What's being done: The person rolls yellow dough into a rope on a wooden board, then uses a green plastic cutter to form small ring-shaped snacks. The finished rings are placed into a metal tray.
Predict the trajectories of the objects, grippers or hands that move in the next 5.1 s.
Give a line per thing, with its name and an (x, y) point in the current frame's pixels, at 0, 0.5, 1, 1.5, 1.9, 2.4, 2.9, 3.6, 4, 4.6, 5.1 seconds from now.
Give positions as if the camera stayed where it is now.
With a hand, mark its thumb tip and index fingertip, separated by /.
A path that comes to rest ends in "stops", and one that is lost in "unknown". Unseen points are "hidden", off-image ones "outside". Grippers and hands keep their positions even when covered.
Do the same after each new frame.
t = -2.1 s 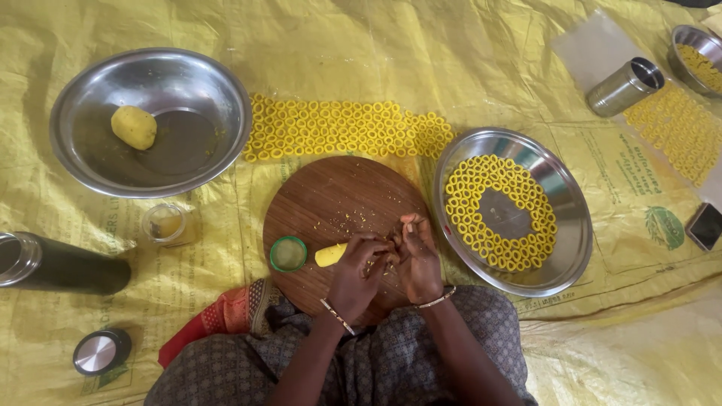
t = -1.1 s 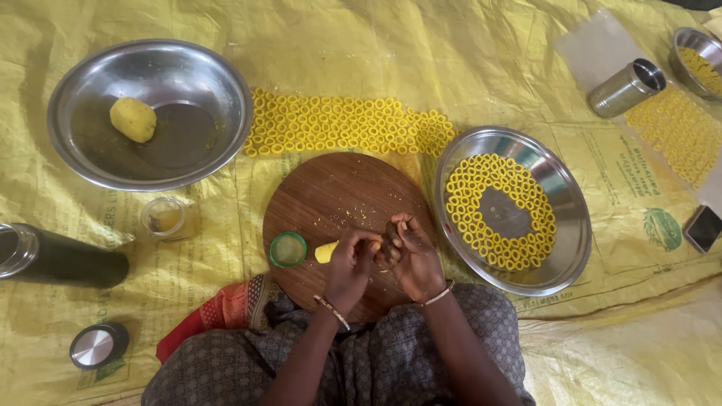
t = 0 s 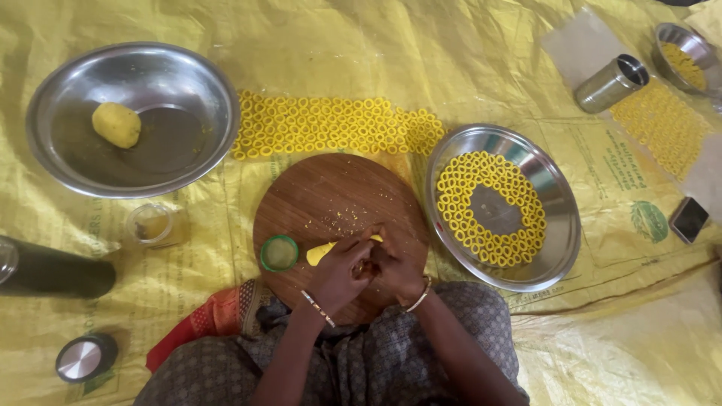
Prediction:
left hand: (371, 275)/(371, 249) (365, 260)/(361, 248) (337, 240)/(340, 232) (321, 235)/(329, 241) (340, 242)/(357, 235) (295, 219)/(313, 203) (353, 234)/(361, 224) (357, 241)/(351, 227) (337, 231)/(343, 233) (344, 226)/(345, 237) (384, 258)/(371, 240)
right hand: (368, 250)/(364, 237) (366, 246)/(361, 237) (385, 224)/(374, 224) (373, 232)/(359, 225) (346, 211)/(354, 182) (353, 272)/(336, 269) (367, 235)/(369, 238) (369, 240)/(354, 235) (371, 251)/(343, 240) (390, 224)/(396, 239) (394, 224)/(382, 230)

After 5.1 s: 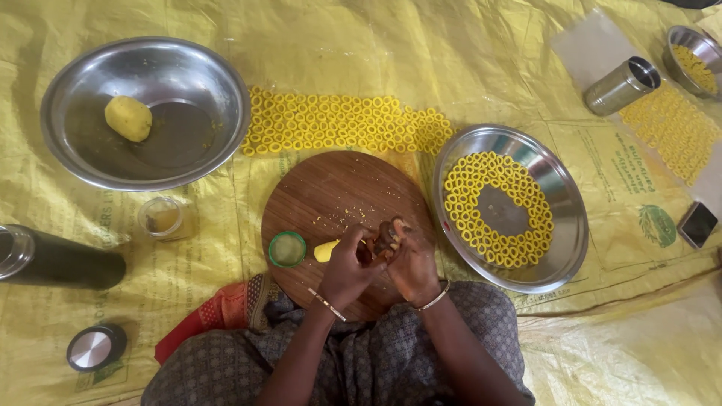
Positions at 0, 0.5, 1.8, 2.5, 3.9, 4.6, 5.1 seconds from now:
left hand: (390, 258)/(377, 240) (389, 250)/(379, 242) (378, 251)/(365, 235) (371, 252)/(365, 239) (334, 235)/(339, 234) (333, 228)/(341, 227) (329, 224)/(334, 238)
right hand: (401, 224)/(388, 230) (405, 221)/(393, 232) (388, 228)/(367, 228) (390, 229)/(365, 228) (364, 235)/(360, 234) (369, 238)/(362, 234) (370, 228)/(361, 227)

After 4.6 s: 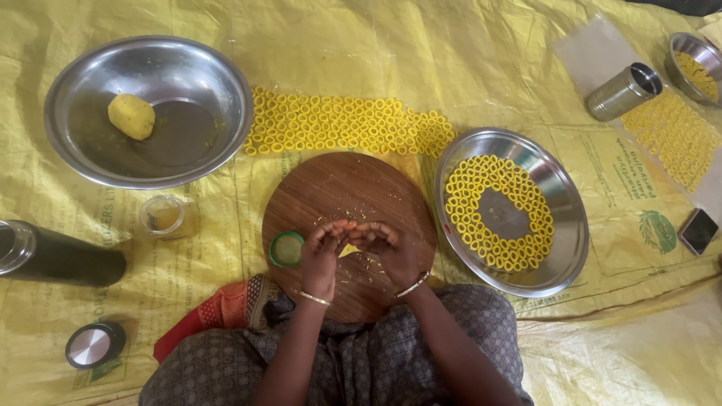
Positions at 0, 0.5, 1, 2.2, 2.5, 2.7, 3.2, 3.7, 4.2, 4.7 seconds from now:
yellow dough rope: (349, 249) (349, 249) (349, 249) (384, 262) (403, 265) (385, 264) (334, 209) (321, 260) (314, 196) (331, 253)
round green plastic lid: (288, 249) (288, 249) (288, 249) (279, 244) (252, 257) (263, 251) (234, 259) stops
left hand: (334, 228)/(343, 227) (331, 225)/(336, 239) (347, 237)/(359, 230) (279, 265)/(276, 253) (256, 276)/(240, 259) (260, 256)/(248, 243) (275, 241)/(265, 228) (275, 240)/(269, 225) (261, 248)/(261, 218) (270, 250)/(265, 222)
right hand: (371, 238)/(363, 235) (372, 229)/(363, 227) (357, 218)/(365, 188) (366, 237)/(359, 222) (336, 235)/(341, 202) (334, 270)/(338, 233) (318, 210)/(320, 177) (315, 331)/(299, 298) (280, 184)/(280, 155) (302, 284)/(292, 273)

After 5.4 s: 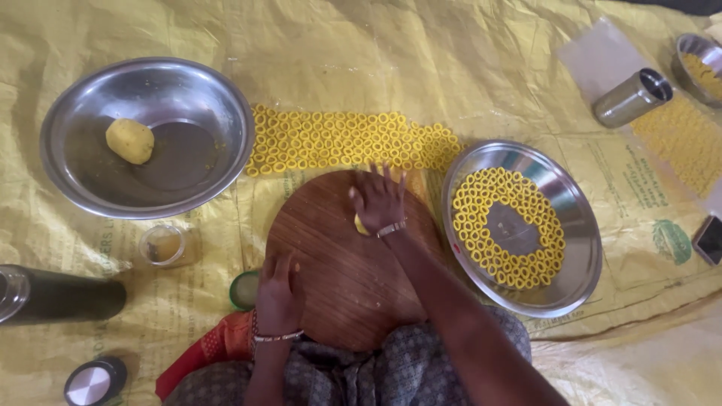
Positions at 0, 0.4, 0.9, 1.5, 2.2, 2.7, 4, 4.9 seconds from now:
yellow dough rope: (370, 224) (390, 249) (383, 228) (369, 247) (394, 241) hidden (355, 210) (329, 221)
left hand: (296, 268)/(291, 253) (313, 274)/(304, 252) (322, 308)/(300, 255) (303, 268)/(269, 240) (309, 306)/(280, 268) (304, 288)/(286, 262) (303, 284)/(283, 262) (296, 284)/(283, 260)
right hand: (352, 193)/(361, 169) (379, 267)/(376, 232) (351, 230)/(354, 197) (347, 278)/(344, 245) (397, 247)/(397, 223) (371, 194)/(382, 166) (327, 189)/(339, 166) (282, 210)/(286, 185)

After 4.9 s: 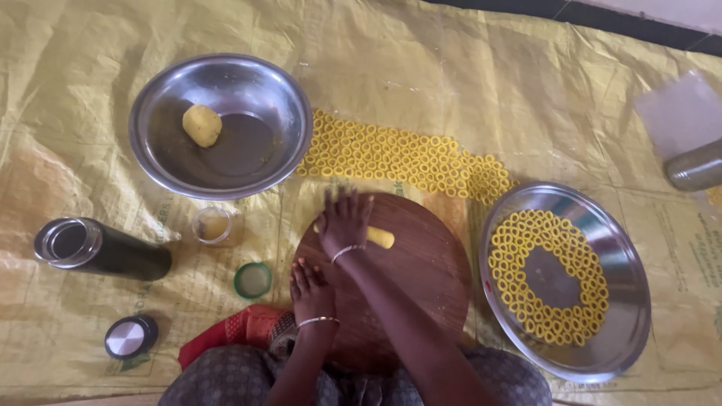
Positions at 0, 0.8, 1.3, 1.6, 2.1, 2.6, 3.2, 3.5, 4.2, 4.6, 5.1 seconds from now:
yellow dough rope: (363, 233) (450, 287) (432, 237) (445, 293) (437, 327) (417, 263) (401, 252) (388, 272) (397, 280) (377, 241) (391, 273)
left hand: (320, 288)/(312, 262) (338, 283)/(327, 252) (339, 294)/(326, 253) (341, 297)/(327, 252) (341, 295)/(328, 250) (337, 290)/(326, 250) (339, 291)/(329, 252) (338, 283)/(327, 253) (339, 297)/(327, 249) (339, 291)/(330, 252) (351, 281)/(325, 250)
right hand: (320, 214)/(329, 190) (440, 315)/(442, 286) (426, 211)/(443, 187) (432, 324)/(432, 292) (423, 361)/(426, 322) (391, 228)/(411, 202) (365, 236)/(368, 200) (351, 262)/(367, 227) (411, 295)/(404, 269) (366, 213)/(375, 191) (379, 293)/(379, 260)

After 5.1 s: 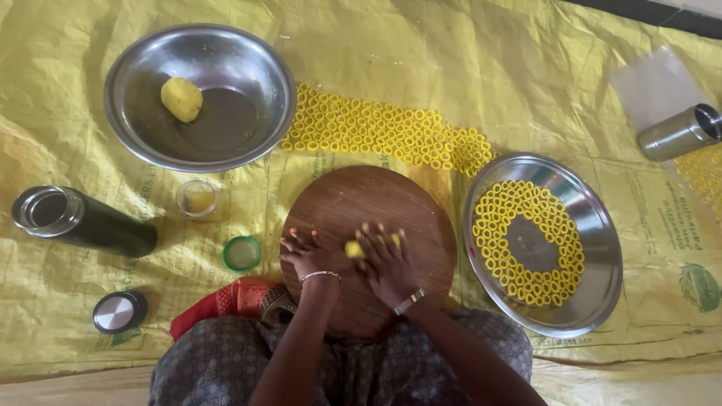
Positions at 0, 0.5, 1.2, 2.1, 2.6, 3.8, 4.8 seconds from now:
yellow dough rope: (373, 245) (369, 233) (382, 262) (381, 248) (387, 246) (393, 228) (387, 256)
left hand: (336, 257)/(309, 227) (333, 256)/(313, 229) (341, 267)/(312, 226) (326, 262)/(309, 225) (343, 262)/(310, 229) (329, 271)/(315, 228) (325, 275)/(313, 227)
right hand: (362, 265)/(361, 233) (338, 240)/(337, 209) (374, 305)/(371, 281) (376, 256)/(382, 224) (353, 267)/(352, 233) (335, 221)/(339, 188) (389, 265)/(392, 233)

